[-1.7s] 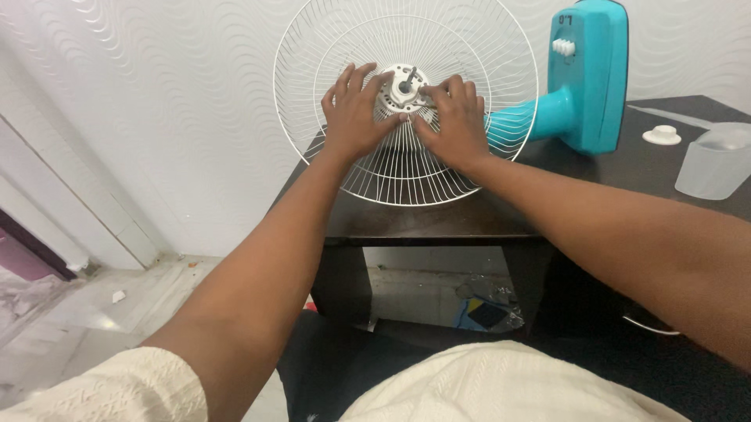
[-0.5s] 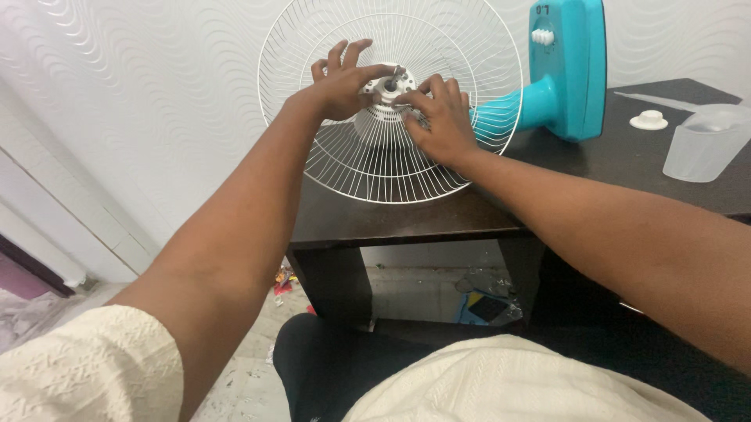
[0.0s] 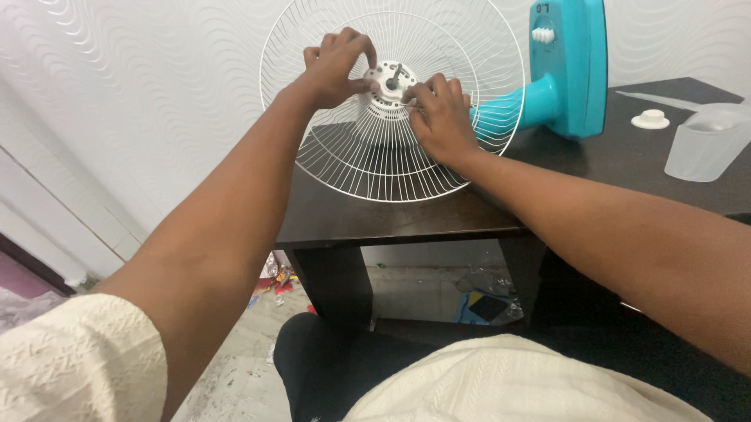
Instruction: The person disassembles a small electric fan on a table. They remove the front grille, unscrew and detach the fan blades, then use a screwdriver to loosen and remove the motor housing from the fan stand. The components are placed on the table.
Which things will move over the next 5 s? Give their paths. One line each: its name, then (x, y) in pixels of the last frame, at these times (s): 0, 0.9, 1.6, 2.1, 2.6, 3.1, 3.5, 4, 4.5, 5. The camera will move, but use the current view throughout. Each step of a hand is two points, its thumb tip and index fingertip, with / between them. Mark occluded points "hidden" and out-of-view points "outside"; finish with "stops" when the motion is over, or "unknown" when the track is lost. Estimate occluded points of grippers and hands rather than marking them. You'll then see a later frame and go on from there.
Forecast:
left hand: (373, 95)/(370, 67) (260, 92)/(280, 99) (265, 88)/(283, 97) (267, 83)/(282, 96) (271, 86)/(285, 96) (278, 84)/(285, 97) (276, 86)/(280, 95) (279, 88)/(279, 96) (370, 114)/(361, 68) (391, 112)/(387, 76)
right hand: (412, 112)/(405, 102) (379, 106)/(400, 75) (393, 110)/(377, 92) (379, 97)/(396, 74) (401, 111)/(383, 87) (400, 105)/(385, 90) (389, 111)/(407, 80) (404, 103)/(383, 89) (409, 117)/(415, 102) (409, 118)/(413, 102)

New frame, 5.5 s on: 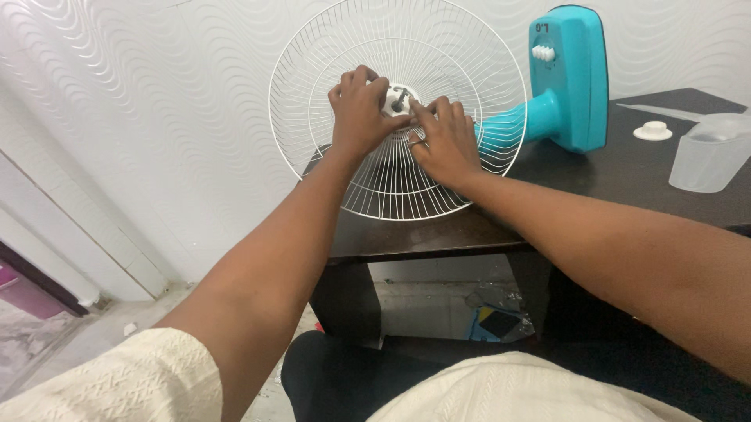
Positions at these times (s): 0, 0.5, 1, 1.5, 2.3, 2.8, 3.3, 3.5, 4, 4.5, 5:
left hand: (416, 122)/(387, 103) (407, 120)/(400, 93) (412, 98)/(391, 91) (389, 127)/(403, 104) (416, 118)/(393, 95) (414, 99)/(385, 95) (414, 120)/(380, 106) (399, 129)/(400, 82) (406, 128)/(387, 90) (414, 132)/(401, 88) (416, 131)/(382, 100)
right hand: (411, 137)/(415, 102) (414, 133)/(421, 116) (416, 135)/(422, 108) (414, 136)/(417, 119) (415, 135)/(417, 120) (416, 133)/(420, 109) (417, 135)/(418, 105) (420, 136)/(414, 114) (421, 132)/(415, 109) (420, 134)/(409, 122) (423, 133)/(413, 103)

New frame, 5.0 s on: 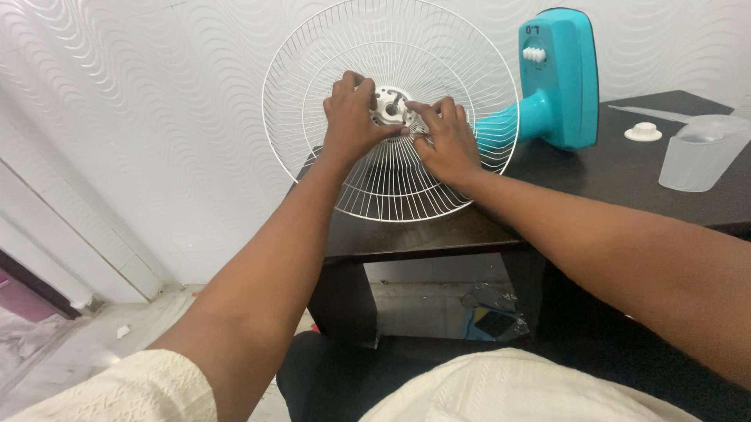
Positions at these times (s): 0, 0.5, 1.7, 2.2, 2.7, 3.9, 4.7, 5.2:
white wire fan grille: (391, 108) (391, 108) (390, 128) (385, 129) (385, 129) (386, 130) (401, 131) (410, 124)
teal fan stand with motor: (508, 123) (508, 123) (497, 121) (493, 128) stops
white locking ring: (391, 109) (391, 110) (384, 133) (392, 107) (567, 95) (608, 157) (609, 44) (527, 53)
left hand: (411, 136)/(377, 106) (409, 134)/(391, 97) (405, 144)/(382, 126) (422, 114)/(395, 98) (477, 139)/(458, 83) (285, 170)/(298, 171) (289, 171)/(308, 169) (301, 165)/(321, 165)
right hand: (418, 139)/(408, 109) (413, 136)/(405, 124) (511, 81)/(527, 82) (490, 76)/(491, 75) (566, 110)/(585, 101) (612, 170)/(616, 161) (628, 38)/(623, 49) (513, 82)/(516, 68)

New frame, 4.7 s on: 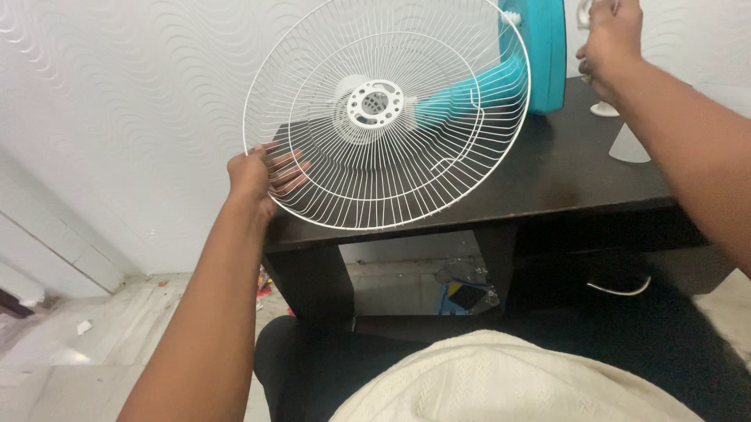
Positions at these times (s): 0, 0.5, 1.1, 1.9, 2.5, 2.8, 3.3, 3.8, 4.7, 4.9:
white wire fan grille: (375, 105) (385, 97) (392, 94) (392, 87) (397, 103) (395, 111) (395, 119) (419, 118) (611, 74) (700, 59)
white locking ring: (586, 14) (508, 21) (461, 90) (480, 91) hidden hidden hidden (514, 135) outside outside
translucent fan blade: (631, 143) (631, 143) (631, 143) (709, 29) (417, 90) (410, 103) (413, 109) (438, 108) (610, 99) (740, 31)
white blade cap knob: (604, 109) (604, 109) (604, 109) (604, 109) (604, 109) (604, 109) (638, 78) (675, 44) outside outside
small yellow screwdriver: hidden hidden hidden hidden (473, 44) (537, 75) (598, 104) outside hidden hidden
left hand: (256, 149)/(277, 147) (269, 143)/(291, 142) (281, 132)/(306, 134) (292, 136)/(307, 137) (293, 149)/(304, 146) (287, 155)/(302, 153) (277, 161)/(289, 158) (284, 158)/(299, 157) (395, 73)/(415, 93) (462, 34)/(471, 68)
right hand: (605, 8)/(599, 21) (493, 52)/(495, 37) (634, 17)/(659, 22) (696, 13)/outside (446, 75)/(440, 51) outside/(545, 3) (594, 117)/(600, 109) (680, 29)/(686, 41) (712, 4)/(717, 24) (718, 15)/(723, 34)

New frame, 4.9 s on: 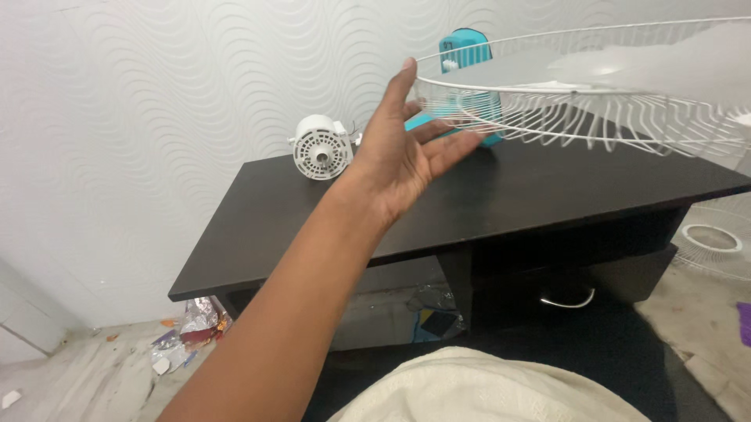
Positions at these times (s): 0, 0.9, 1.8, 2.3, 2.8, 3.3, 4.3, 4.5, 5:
white wire fan grille: (598, 91) (645, 144) (606, 136) stops
teal fan stand with motor: (437, 117) (418, 121) (412, 126) (400, 142) (398, 142) (401, 139) (410, 137) stops
white locking ring: (649, 168) (622, 180) (610, 172) stops
translucent fan blade: (610, 70) (600, 145) (585, 139) stops
white blade cap knob: (739, 118) (707, 163) (670, 151) stops
small yellow screwdriver: hidden hidden (698, 74) (570, 102) (452, 128) (427, 153) (387, 169) stops
left hand: (409, 72)/(422, 100) (393, 145)/(372, 132) (382, 155)/(366, 140) (306, 133)/(290, 119) (320, 181)/(295, 133) (339, 187)/(332, 135) (365, 157)/(357, 147) stops
right hand: (619, 59)/(626, 74) (744, 167)/outside (673, 98)/(696, 97) (437, 122)/(437, 112) (422, 128)/(433, 140) (424, 163)/(416, 148) (386, 171)/(392, 177) (387, 170)/(391, 171) (390, 174)/(386, 162)

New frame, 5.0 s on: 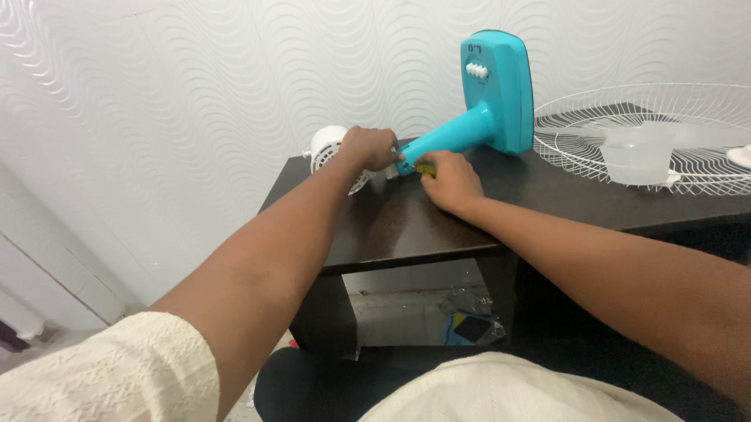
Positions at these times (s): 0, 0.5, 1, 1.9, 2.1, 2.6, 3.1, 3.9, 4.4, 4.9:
right hand: (423, 176)/(420, 164) (411, 175)/(427, 181) (407, 171)/(426, 181) (416, 172)/(428, 178) (414, 177)/(416, 168) (415, 178)/(424, 170) (412, 171)/(426, 175) (412, 174)/(418, 167) (413, 172)/(422, 167) (410, 164)/(426, 172)

